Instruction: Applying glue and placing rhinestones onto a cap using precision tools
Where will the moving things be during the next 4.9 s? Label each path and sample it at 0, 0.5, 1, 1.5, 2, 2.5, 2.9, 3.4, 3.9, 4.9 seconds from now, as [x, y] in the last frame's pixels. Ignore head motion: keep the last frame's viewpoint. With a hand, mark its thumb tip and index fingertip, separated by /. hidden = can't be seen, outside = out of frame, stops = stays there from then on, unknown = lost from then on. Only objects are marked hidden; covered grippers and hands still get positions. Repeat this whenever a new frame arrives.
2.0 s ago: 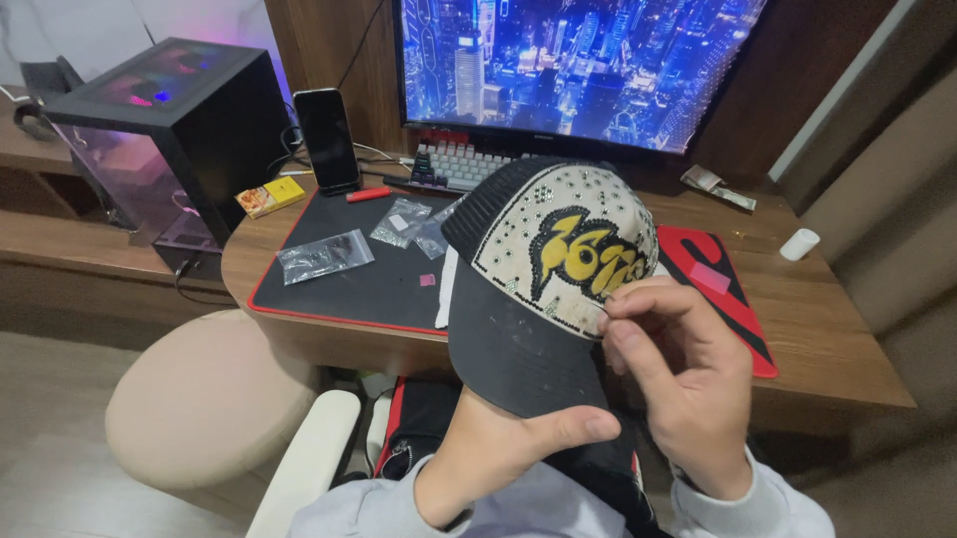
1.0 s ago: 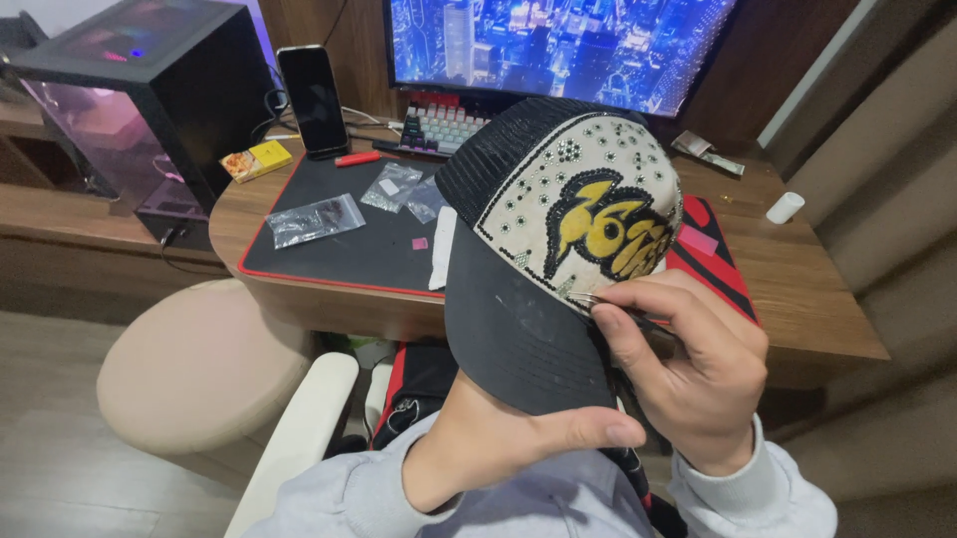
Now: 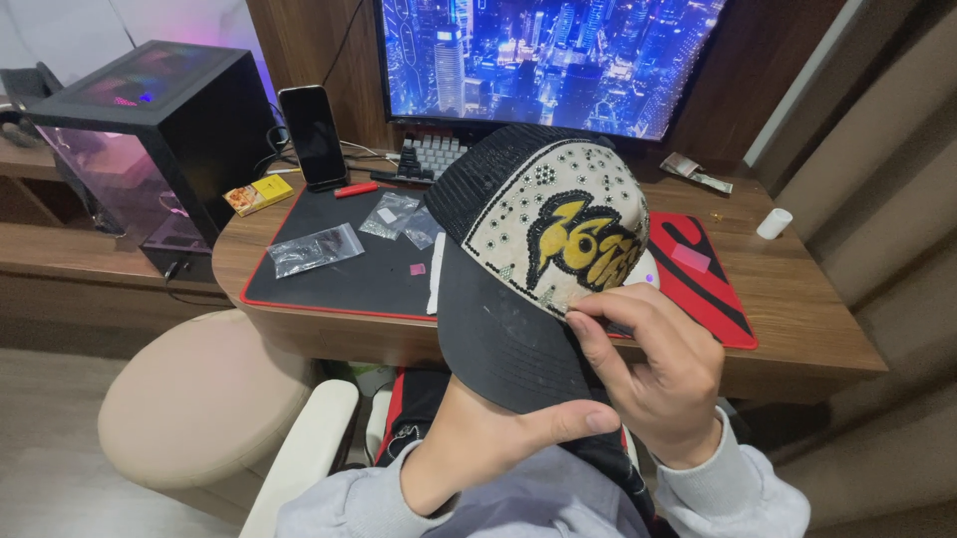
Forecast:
black and cream cap with yellow lettering: [535, 263] [437, 197] [394, 162] [380, 170] [404, 188] [394, 195] [397, 191] [409, 194] [415, 196] [474, 202]
metal tweezers: [613, 327] [604, 238] [500, 225] [491, 241] [495, 239] [483, 244] [496, 240] [509, 235] [521, 235] [579, 223]
left hand: [604, 409]/[577, 300] [477, 241]/[439, 201] [423, 203]/[393, 178] [418, 213]/[378, 176] [444, 220]/[420, 188] [435, 217]/[411, 188] [436, 220]/[416, 191] [448, 226]/[425, 194] [451, 229]/[427, 196] [531, 306]/[495, 236]
right hand: [575, 317]/[583, 310] [603, 239]/[604, 237] [514, 228]/[513, 224] [497, 250]/[515, 238] [515, 247]/[507, 245] [506, 246]/[493, 247] [509, 235]/[500, 231] [523, 239]/[515, 238] [535, 239]/[525, 223] [594, 239]/[573, 211]

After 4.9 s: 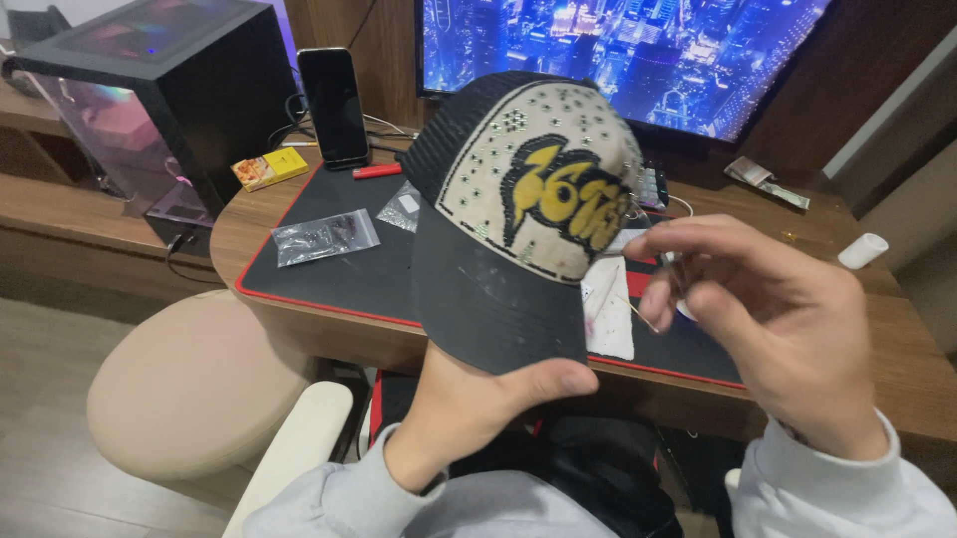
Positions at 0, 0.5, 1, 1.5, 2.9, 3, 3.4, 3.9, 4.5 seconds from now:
black and cream cap with yellow lettering: [520, 217] [541, 230] [546, 242] [533, 242] [544, 249] stops
metal tweezers: [665, 260] [673, 308] [688, 338] [626, 331] [641, 361] stops
left hand: [587, 370]/[543, 262] [615, 421]/[592, 287] [636, 462]/[606, 318] [611, 399]/[572, 277] [633, 440]/[605, 320] [633, 440]/[605, 310] [631, 438]/[600, 310] [632, 440]/[601, 308] [633, 442]/[595, 301]
right hand: [691, 288]/[655, 240] [692, 360]/[659, 263] [640, 338]/[657, 304] [576, 317]/[593, 312] [590, 337]/[605, 327] [591, 335]/[606, 324] [591, 332]/[607, 323] stops

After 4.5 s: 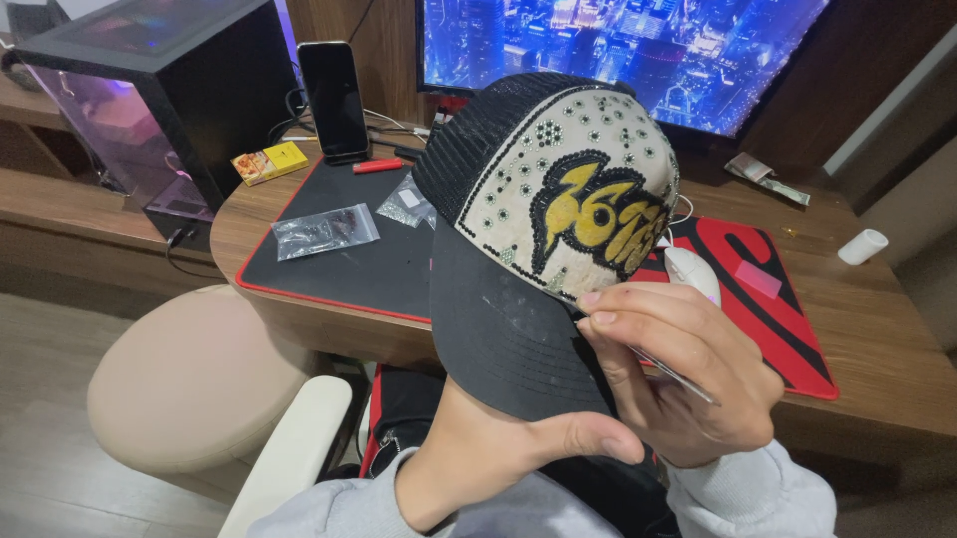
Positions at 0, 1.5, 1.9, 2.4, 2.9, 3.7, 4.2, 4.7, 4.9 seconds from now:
metal tweezers: [643, 354] [653, 356] [654, 354] [656, 352] [656, 354] [654, 360] [654, 358] [653, 354] [667, 335]
left hand: [626, 439]/[591, 295] [630, 445]/[594, 295] [629, 448]/[595, 294] [629, 446]/[595, 294] [631, 447]/[592, 288] [628, 450]/[589, 290] [630, 448]/[593, 287] [624, 442]/[587, 291] [619, 417]/[581, 281]
right hand: [589, 323]/[603, 317] [590, 327]/[607, 322] [597, 326]/[612, 319] [597, 321]/[610, 316] [595, 325]/[611, 322] [593, 334]/[608, 323] [595, 327]/[614, 320] [596, 338]/[614, 324] [600, 316]/[621, 308]

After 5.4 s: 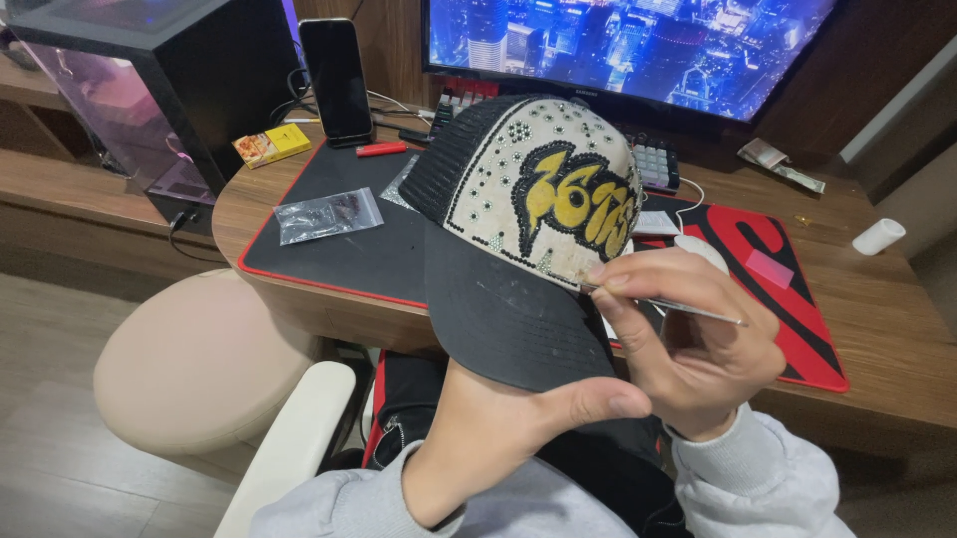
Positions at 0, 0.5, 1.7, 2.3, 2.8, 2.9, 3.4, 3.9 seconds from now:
black and cream cap with yellow lettering: [523, 239] [528, 238] [471, 202] [453, 191] [455, 187] stops
metal tweezers: [665, 305] [673, 328] [666, 212] [653, 305] hidden hidden hidden hidden
white rhinestone picker pen with pink end: hidden hidden [604, 285] [604, 285] [606, 293] [604, 293] [660, 227] [632, 249]
left hand: [635, 390]/[579, 248] [646, 420]/[600, 270] [544, 301]/[508, 246] [517, 287]/[481, 224] [516, 290]/[477, 224] [519, 289]/[482, 224] [511, 284]/[475, 218] [512, 281]/[475, 215]
right hand: [604, 288]/[622, 284] [609, 309]/[626, 297] [658, 230]/[657, 208] [653, 298]/[658, 292] [624, 293]/[609, 283] [623, 288]/[608, 281] [629, 236]/[632, 230] [589, 260]/[589, 260]

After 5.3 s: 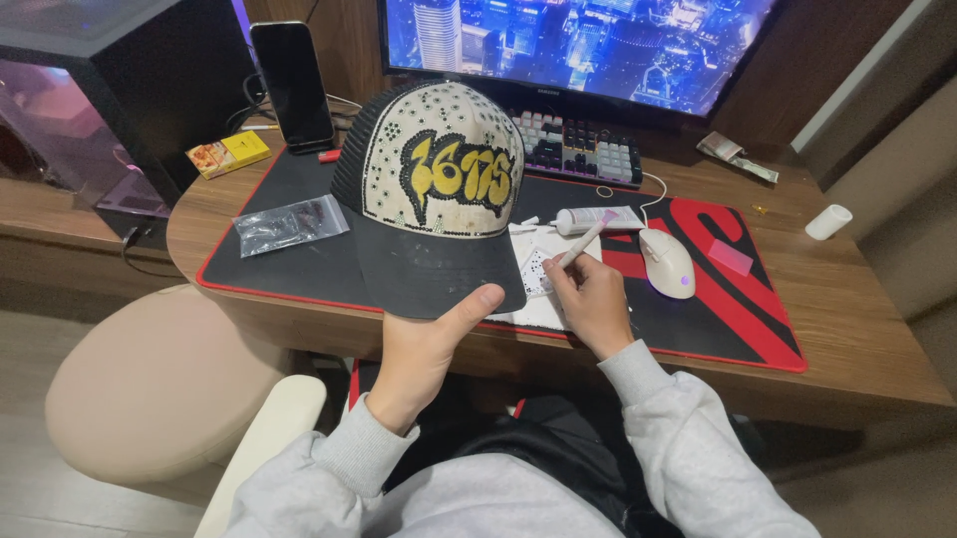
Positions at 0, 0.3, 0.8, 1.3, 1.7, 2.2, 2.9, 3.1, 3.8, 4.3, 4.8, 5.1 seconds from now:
black and cream cap with yellow lettering: [431, 199] [433, 202] [436, 205] [438, 208] [439, 210] [435, 208] [436, 210] [436, 209] [451, 218] [523, 253] [516, 255] [514, 253]
white rhinestone picker pen with pink end: [580, 245] [585, 240] [586, 241] [584, 238] [585, 237] [600, 232] [569, 244] [569, 244] [641, 210] [732, 285] [737, 343] [725, 345]
left hand: [499, 292]/[459, 230] [498, 293]/[464, 235] [501, 295]/[467, 236] [500, 297]/[468, 236] [500, 298]/[466, 235] [496, 294]/[461, 231] [499, 296]/[464, 233] [500, 297]/[464, 234] [515, 308]/[479, 246] [604, 417]/[567, 281] [617, 466]/[580, 288] [614, 464]/[573, 286]
right hand: [549, 261]/[553, 267] [550, 259]/[553, 267] [551, 258]/[556, 268] [546, 257]/[559, 272] [546, 254]/[554, 262] [569, 242]/[566, 252] [538, 262]/[544, 269] [539, 261]/[546, 267] [598, 220]/[591, 230] [611, 279]/[602, 274] [610, 306]/[594, 296] [600, 304]/[589, 298]

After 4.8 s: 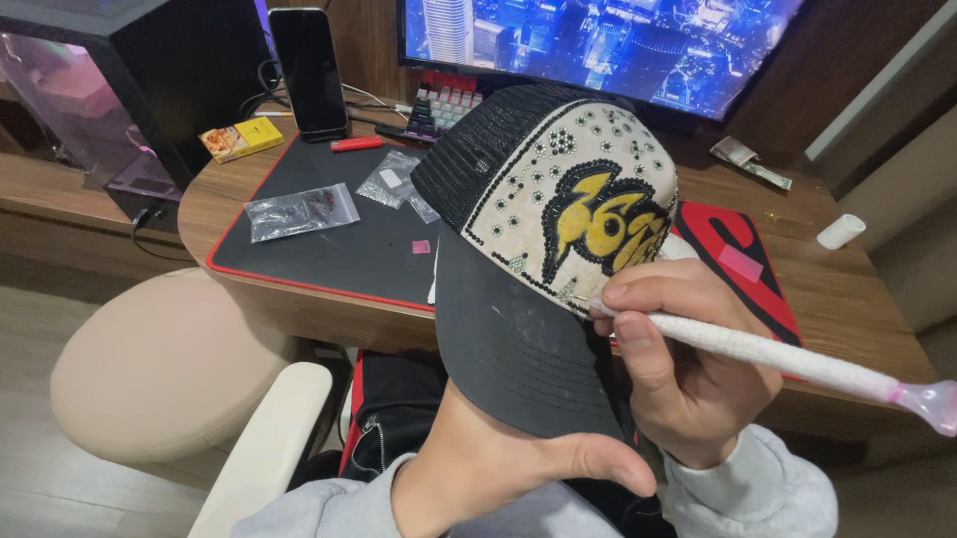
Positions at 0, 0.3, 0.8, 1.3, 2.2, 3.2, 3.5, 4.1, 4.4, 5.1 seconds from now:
black and cream cap with yellow lettering: [541, 254] [539, 252] [539, 253] [538, 252] [530, 249] [516, 233] [512, 233] [520, 242] [506, 228] [508, 221]
white rhinestone picker pen with pink end: [775, 354] [764, 356] [754, 356] [750, 353] [737, 338] [729, 349] [746, 329] [718, 269] [660, 286] [669, 296]
left hand: [639, 472]/[605, 291] [636, 470]/[597, 288] [634, 465]/[594, 287] [632, 458]/[583, 271] [630, 439]/[580, 269] [640, 449]/[593, 283] [636, 451]/[596, 276] [541, 308]/[528, 246] [535, 301]/[542, 262] [542, 315]/[536, 240]
right hand: [635, 311]/[618, 299] [624, 308]/[612, 301] [621, 307]/[609, 300] [618, 305]/[606, 299] [609, 300]/[605, 291] [601, 297]/[601, 290] [622, 287]/[617, 285] [640, 277]/[630, 263] [604, 303]/[591, 293] [622, 321]/[604, 302]

